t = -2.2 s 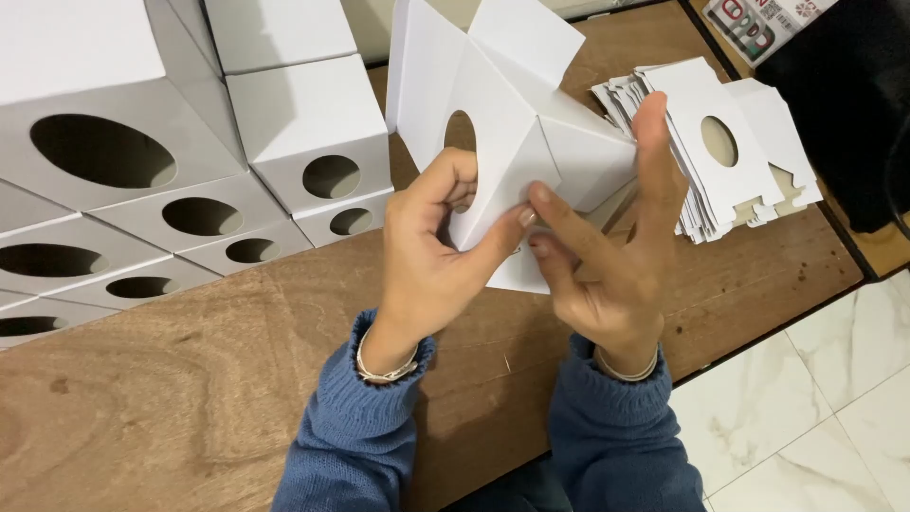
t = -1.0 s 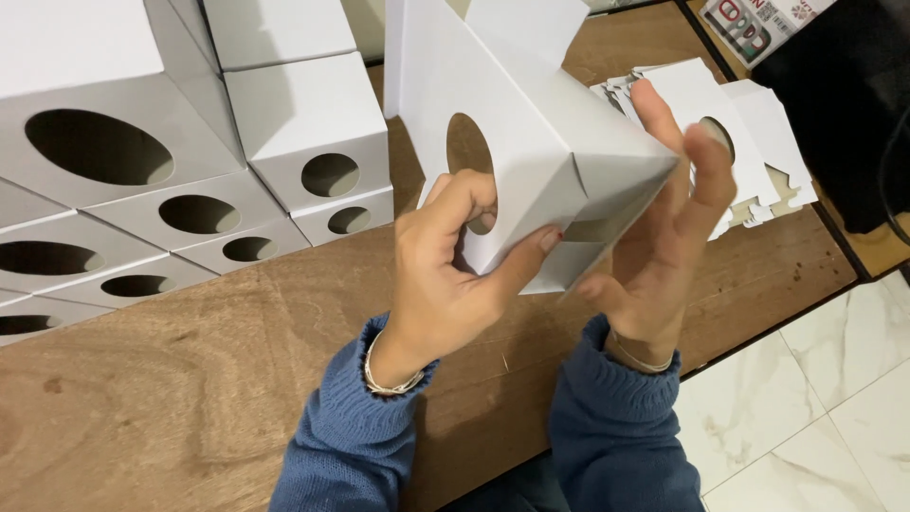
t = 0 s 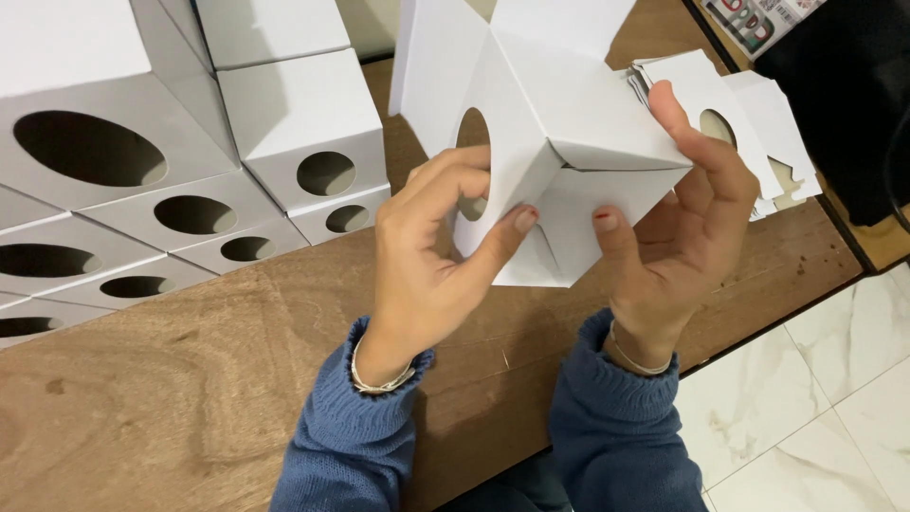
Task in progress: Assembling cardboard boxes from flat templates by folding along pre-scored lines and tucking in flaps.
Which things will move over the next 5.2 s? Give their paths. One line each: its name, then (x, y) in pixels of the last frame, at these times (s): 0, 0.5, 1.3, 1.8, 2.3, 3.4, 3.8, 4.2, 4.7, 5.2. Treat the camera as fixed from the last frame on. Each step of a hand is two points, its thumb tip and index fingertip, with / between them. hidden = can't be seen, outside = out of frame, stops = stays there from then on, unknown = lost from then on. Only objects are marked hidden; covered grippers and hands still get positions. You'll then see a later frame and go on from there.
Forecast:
white cardboard box with oval window: (547, 142) (538, 141) (620, 184) (575, 219) (564, 231) (549, 251) (545, 251) (536, 256) (544, 257) (561, 204)
left hand: (528, 205)/(502, 213) (551, 274)/(508, 249) (479, 217)/(452, 187) (556, 268)/(534, 208) (560, 331)/(521, 244) (569, 331)/(547, 231) (566, 314)/(558, 222) (571, 320)/(559, 233) (530, 334)/(526, 241) (502, 236)/(495, 164)
right hand: (604, 205)/(690, 135) (662, 233)/(659, 160) (691, 278)/(795, 168) (641, 245)/(614, 196) (653, 251)/(600, 238) (637, 236)/(633, 193) (613, 222)/(596, 191) (592, 207)/(596, 175) (640, 197)/(610, 190) (627, 346)/(666, 164)

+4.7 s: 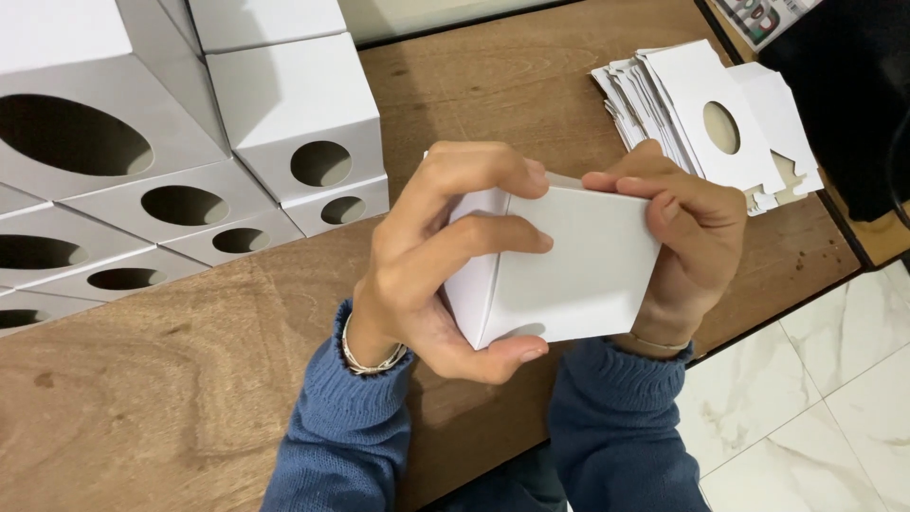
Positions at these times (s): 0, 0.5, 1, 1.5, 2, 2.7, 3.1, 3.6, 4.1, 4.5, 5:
white cardboard box with oval window: (552, 256) (572, 201) (538, 137) outside outside outside outside outside hidden hidden hidden
flat white box template with oval window: (711, 119) (711, 119) (711, 119) (711, 119) (711, 119) (711, 119) (711, 119) (711, 119) (659, 49) (667, 92) (731, 147)
left hand: (538, 338)/(535, 241) (510, 236)/(503, 159) (475, 181)/(425, 120) (343, 26)/outside (325, 43)/outside (359, 13)/outside outside outside (615, 144)/(609, 106) (606, 169)/(588, 147) (591, 135)/(587, 124)
right hand: (651, 195)/(620, 187) (634, 348)/(683, 162) (565, 234)/(666, 80) (408, 16)/outside outside outside outside outside (587, 94)/(647, 58) (602, 147)/(633, 126) (727, 151)/(708, 145)

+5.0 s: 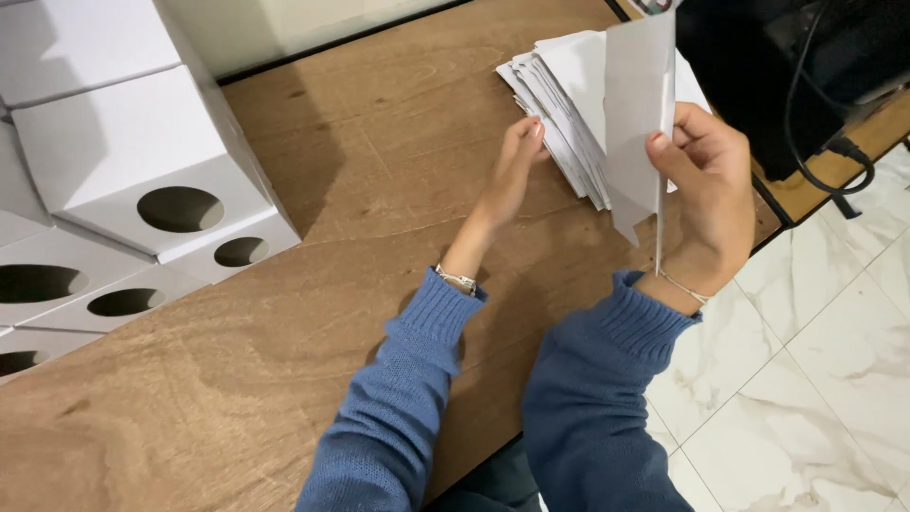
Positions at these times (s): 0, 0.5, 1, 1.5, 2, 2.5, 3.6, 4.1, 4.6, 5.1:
flat white box template with oval window: (640, 128) (567, 170) (554, 188) (554, 177) (542, 186) (545, 184) (546, 161) (525, 166) (552, 154) (534, 147)
left hand: (532, 130)/(536, 119) (501, 165)/(560, 152) (446, 235)/(461, 190) (401, 148)/(389, 200) (381, 149)/(390, 190) (387, 155)/(386, 215) (378, 156)/(379, 225) (379, 143)/(366, 213) (406, 144)/(392, 201) (394, 145)/(373, 214)
right hand: (650, 131)/(636, 128) (555, 153)/(597, 110) (603, 158)/(727, 71) (691, 154)/(717, 207) (709, 123)/(691, 165) (717, 128)/(693, 161) (743, 146)/(718, 205) (679, 133)/(694, 210) (711, 120)/(728, 200) (691, 130)/(708, 205)

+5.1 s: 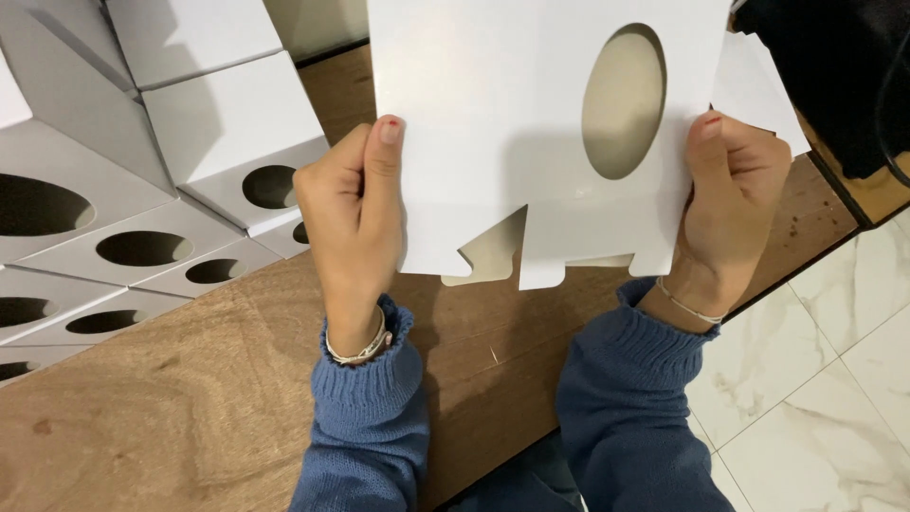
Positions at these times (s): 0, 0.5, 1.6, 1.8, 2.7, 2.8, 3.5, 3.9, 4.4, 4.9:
flat white box template with oval window: (540, 128) (555, 121) (547, 192) (552, 192) (516, 258) (504, 241) (532, 280) (516, 273) (525, 287) (526, 281)
left hand: (388, 126)/(366, 202) (400, 132)/(369, 206) (456, 162)/(410, 202) (464, 138)/(394, 67) (484, 205)/(491, 198) (490, 206)/(518, 201) (534, 228)/(535, 219) (537, 229)/(530, 232) (513, 230)/(529, 226) (501, 206)/(499, 245)
right hand: (708, 110)/(723, 192) (721, 122)/(735, 194) (668, 157)/(694, 117) (681, 139)/(730, 82) (589, 203)/(586, 168) (616, 196)/(623, 171) (632, 204)/(594, 229) (603, 223)/(596, 205) (654, 215)/(629, 215) (668, 210)/(648, 225)

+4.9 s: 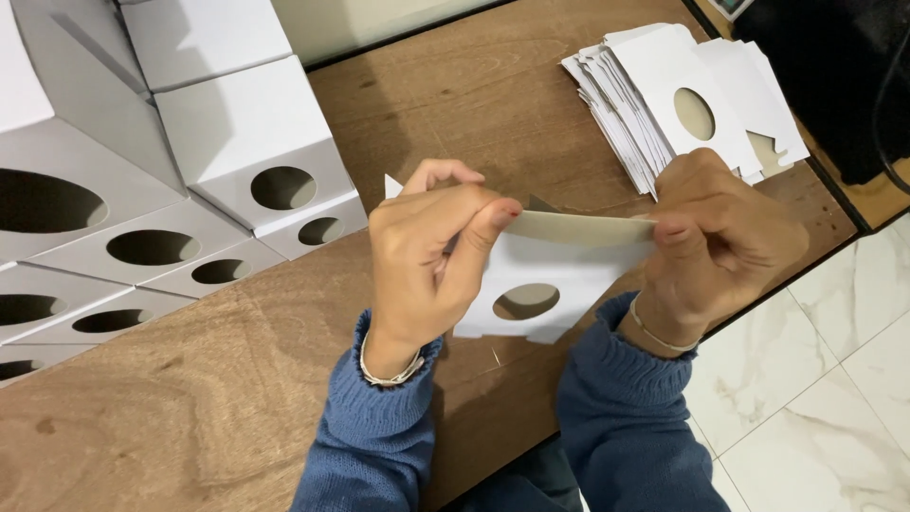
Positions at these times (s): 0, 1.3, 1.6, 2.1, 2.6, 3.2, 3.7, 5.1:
flat white box template with oval window: (529, 277) (534, 302) (537, 297) (542, 304) (532, 303) (533, 301) (519, 291) (538, 290)
left hand: (506, 203)/(503, 241) (553, 234)/(534, 241) (562, 240)/(537, 250) (568, 240)/(541, 246) (570, 247)/(556, 254) (580, 244)/(567, 255) (544, 241)/(535, 246) (550, 236)/(551, 249)
right hand: (669, 209)/(650, 224) (603, 236)/(604, 253) (600, 240)/(603, 257) (597, 228)/(601, 248) (572, 242)/(574, 248) (583, 238)/(579, 242) (581, 232)/(586, 228) (590, 238)/(594, 222)

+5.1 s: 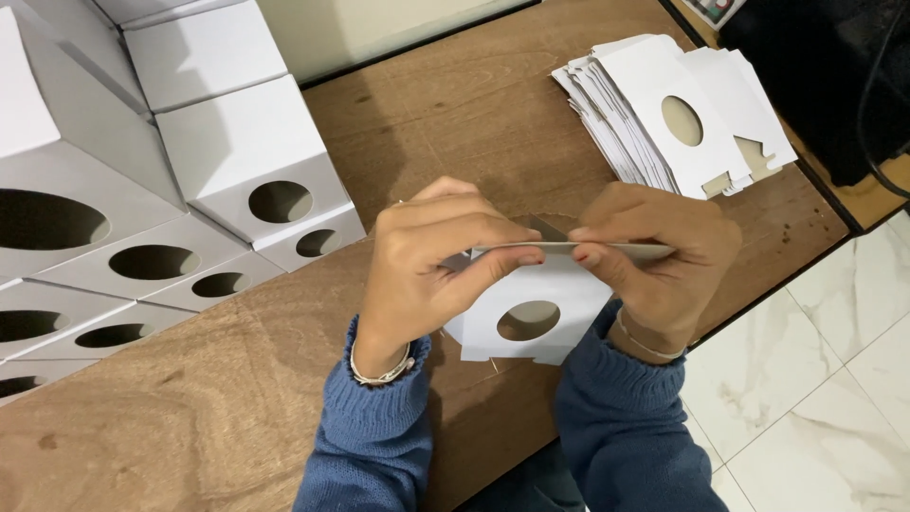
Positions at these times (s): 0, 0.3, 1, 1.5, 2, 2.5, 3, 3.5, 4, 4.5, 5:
flat white box template with oval window: (526, 296) (528, 286) (520, 260) (513, 264) (510, 253) (505, 233) (499, 245) (493, 230) (501, 244) (508, 239) (509, 257)
left hand: (535, 243)/(537, 256) (513, 238)/(523, 235) (466, 258)/(474, 245) (446, 233)/(460, 267) (533, 301)/(523, 297) (512, 246)/(547, 202) (519, 226)/(496, 222) (504, 219)/(482, 234) (519, 226)/(498, 248) (536, 216)/(524, 200) (569, 290)/(540, 202)
right hand: (575, 244)/(580, 229) (651, 220)/(625, 215) (590, 228)/(578, 183) (589, 219)/(583, 172) (609, 244)/(605, 185) (644, 210)/(565, 203) (561, 206)/(546, 232) (543, 204)/(514, 193) (555, 228)/(540, 208) (590, 207)/(581, 203) (585, 256)/(577, 247)

